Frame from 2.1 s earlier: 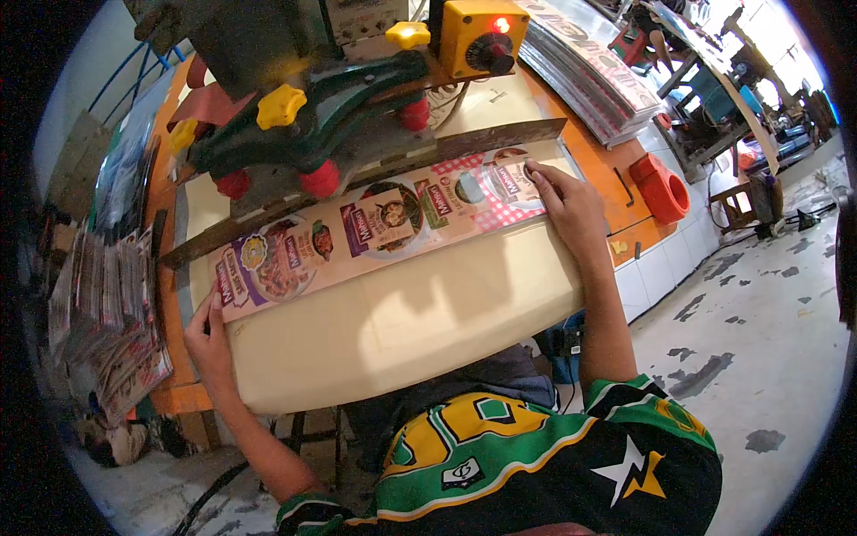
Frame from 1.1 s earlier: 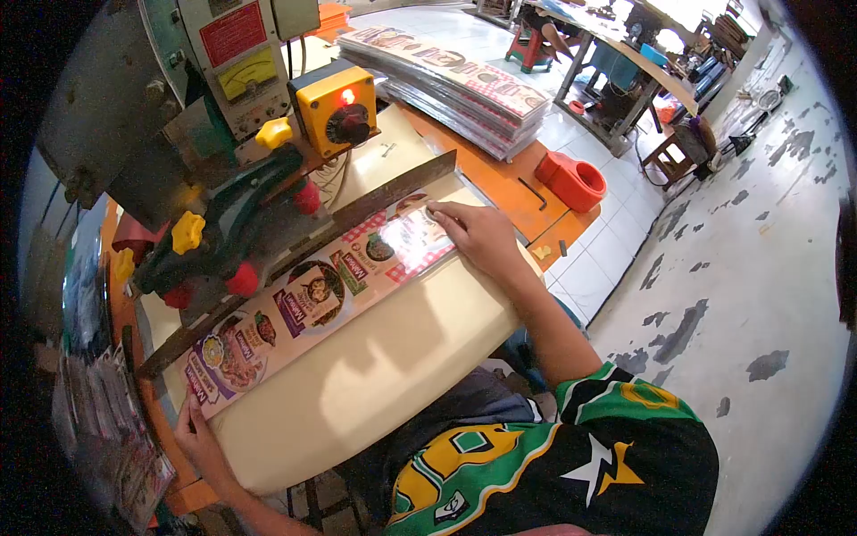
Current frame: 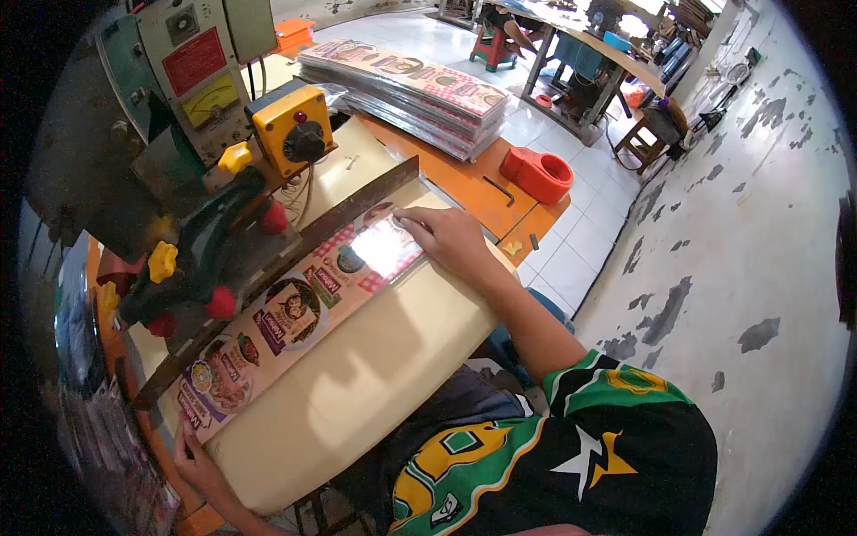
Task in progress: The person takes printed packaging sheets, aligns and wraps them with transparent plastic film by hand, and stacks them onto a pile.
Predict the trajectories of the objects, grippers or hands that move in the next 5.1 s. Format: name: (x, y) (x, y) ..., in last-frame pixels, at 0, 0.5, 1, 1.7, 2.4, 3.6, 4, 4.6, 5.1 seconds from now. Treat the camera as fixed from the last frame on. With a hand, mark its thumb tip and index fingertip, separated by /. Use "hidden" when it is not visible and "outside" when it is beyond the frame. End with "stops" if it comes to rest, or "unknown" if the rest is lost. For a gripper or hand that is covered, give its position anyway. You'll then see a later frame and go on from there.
long pink printed packaging sheet in clear film: (291, 315) (291, 312) (288, 316) (281, 317) (281, 317) (281, 316) (259, 295) (271, 317) (277, 317)
left hand: (186, 428)/(183, 421) (190, 425)/(180, 409) (189, 423)/(180, 408) (186, 417)/(172, 402) (187, 418)/(176, 404) (225, 438)/(205, 421) (218, 423)/(192, 404) (180, 426)/(155, 410) (185, 432)/(168, 412)
right hand: (408, 225)/(403, 218) (407, 226)/(403, 214) (402, 225)/(399, 211) (398, 224)/(395, 208) (397, 224)/(394, 208) (387, 280)/(384, 247) (381, 297)/(366, 236) (415, 226)/(404, 194) (417, 233)/(396, 215)

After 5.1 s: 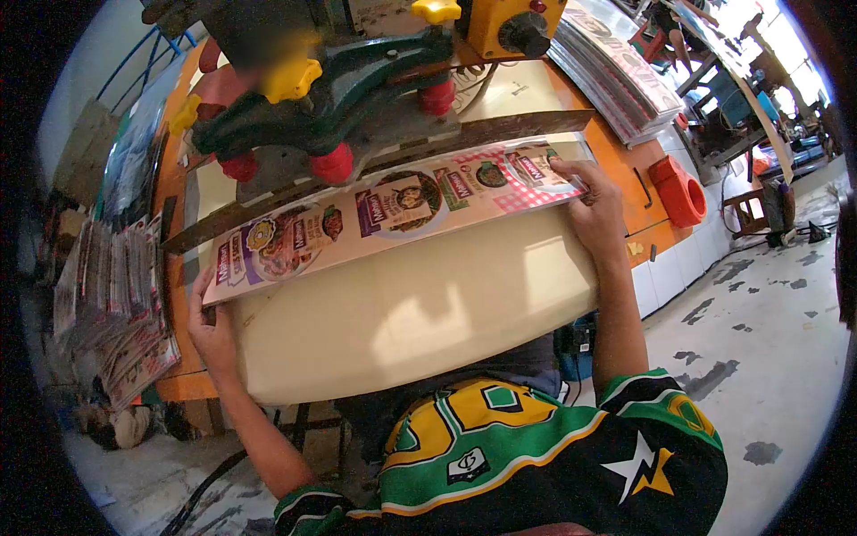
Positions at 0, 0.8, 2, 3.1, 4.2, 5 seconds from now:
long pink printed packaging sheet in clear film: (396, 209) (394, 213) (393, 210) (406, 239) (421, 263) (408, 291)
left hand: (221, 294)/(211, 267) (224, 299)/(220, 257) (221, 303)/(222, 262) (205, 305)/(173, 286) (196, 330)/(163, 311) (200, 333)/(181, 314)
right hand: (571, 190)/(560, 163) (562, 190)/(545, 154) (560, 187)/(551, 159) (615, 174)/(596, 164) (640, 186)/(620, 180) (597, 199)/(582, 211)

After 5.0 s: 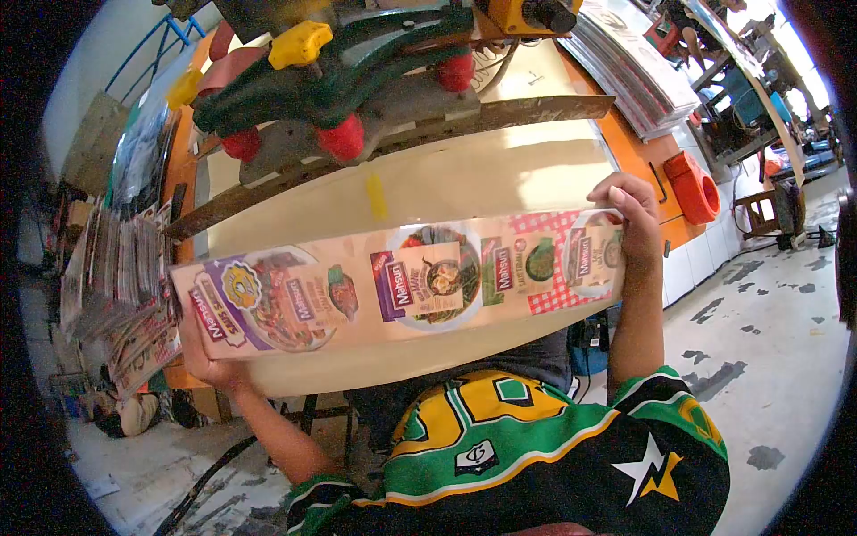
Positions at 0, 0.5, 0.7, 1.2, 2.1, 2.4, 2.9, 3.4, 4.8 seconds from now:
long pink printed packaging sheet in clear film: (422, 279) (418, 303) (418, 306) (418, 306) (419, 305) (416, 306) (414, 299) (408, 274) (445, 253)
left hand: (209, 320)/(189, 301) (244, 347)/(223, 323) (241, 346)/(223, 322) (244, 347)/(224, 321) (246, 346)/(222, 321) (242, 349)/(218, 323) (206, 358)/(182, 322) (189, 349)/(189, 344) (178, 337)/(187, 317)
right hand: (614, 191)/(598, 202) (485, 186)/(452, 155) (481, 180)/(453, 149) (464, 186)/(433, 158) (560, 216)/(551, 200) (557, 241)/(559, 228) (566, 212)/(573, 214) (603, 199)/(611, 189) (661, 162)/(628, 167)

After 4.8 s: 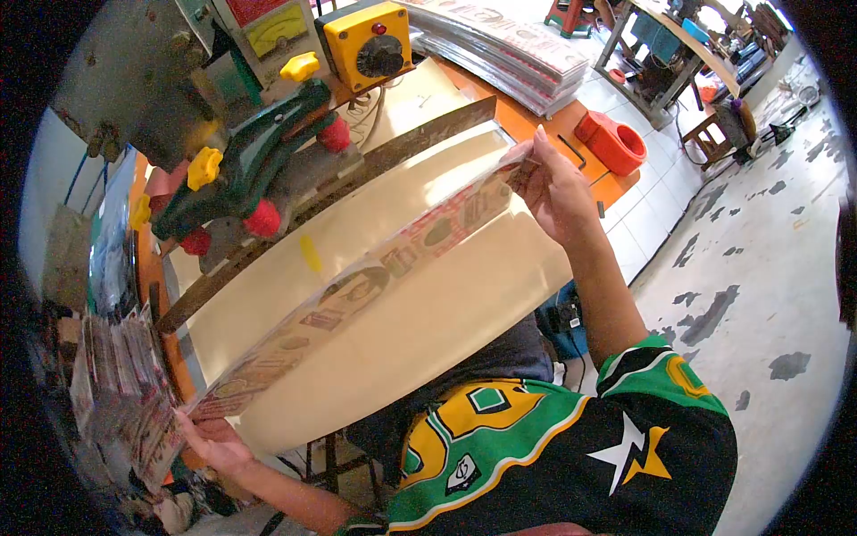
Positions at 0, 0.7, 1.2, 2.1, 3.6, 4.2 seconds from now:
long pink printed packaging sheet in clear film: (362, 285) (350, 309) (343, 307) (345, 307) (371, 306) (342, 329)
left hand: (180, 415)/(184, 397) (202, 405)/(198, 396) (200, 402)/(196, 390) (192, 407)/(177, 393) (177, 436)/(174, 424) (186, 433)/(190, 426)
right hand: (544, 132)/(512, 150) (517, 179)/(507, 154) (547, 147)/(536, 137) (541, 156)/(530, 156) (536, 193)/(538, 188) (482, 237)/(486, 219)

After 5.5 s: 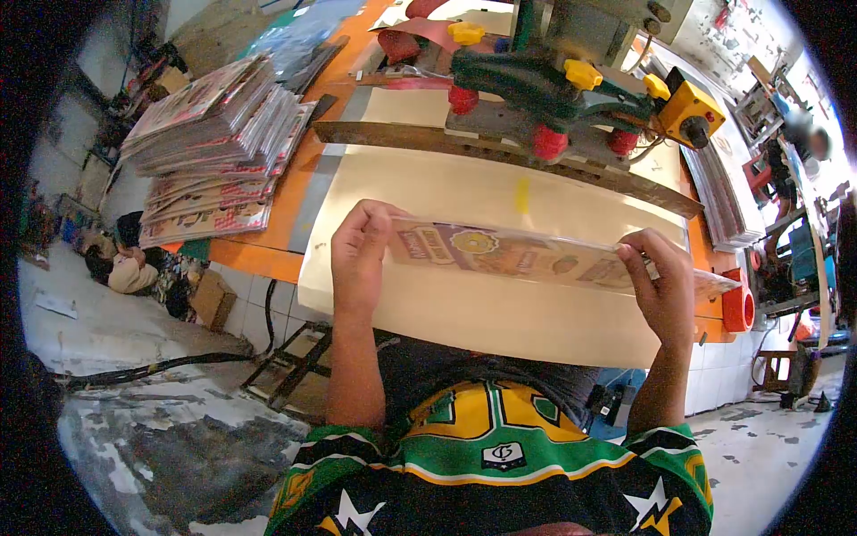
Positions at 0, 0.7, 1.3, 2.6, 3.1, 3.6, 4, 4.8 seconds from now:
long pink printed packaging sheet in clear film: (583, 263) (625, 274) (641, 272) (650, 274) (532, 264) (513, 252) (511, 248) (517, 257)
left hand: (379, 211)/(397, 218) (431, 226)/(447, 222) (452, 227)/(460, 218) (446, 229)/(451, 230) (234, 239)/(252, 228) (223, 227)/(243, 220) (236, 212)/(249, 207) (485, 230)/(472, 197)
right hand: (625, 249)/(630, 250) (466, 224)/(455, 200) (461, 237)/(465, 222) (500, 193)/(511, 182) (648, 269)/(653, 264) (676, 253)/(662, 263) (669, 257)/(650, 257) (636, 263)/(622, 247)

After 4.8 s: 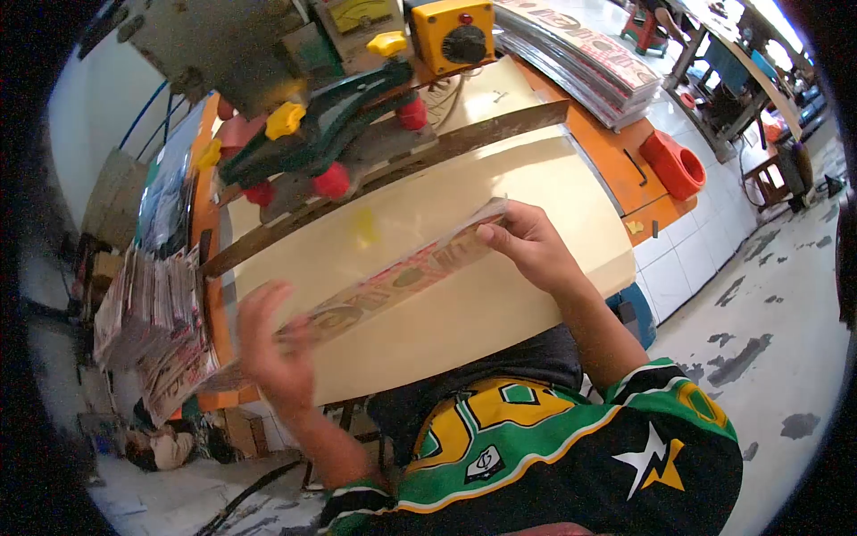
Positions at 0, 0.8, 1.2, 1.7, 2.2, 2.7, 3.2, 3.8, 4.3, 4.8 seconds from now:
long pink printed packaging sheet in clear film: (351, 308) (308, 339) (304, 343) (311, 341) (304, 344) (286, 323) (370, 318) (308, 344) (303, 337) (294, 339)
left hand: (299, 313)/(278, 291) (455, 261)/(457, 244) (466, 265)/(465, 236) (475, 274)/(478, 246) (468, 284)/(466, 253) (365, 308)/(399, 300) (144, 409)/(145, 394) (375, 333)/(360, 309) (349, 318)/(336, 300) (355, 319)/(350, 303)
right hand: (482, 231)/(466, 221) (452, 264)/(444, 254) (455, 267)/(451, 259) (453, 274)/(456, 273) (451, 286)/(462, 285) (459, 296)/(451, 286) (588, 233)/(563, 223) (479, 276)/(466, 265) (474, 262)/(460, 256) (467, 271)/(453, 258)

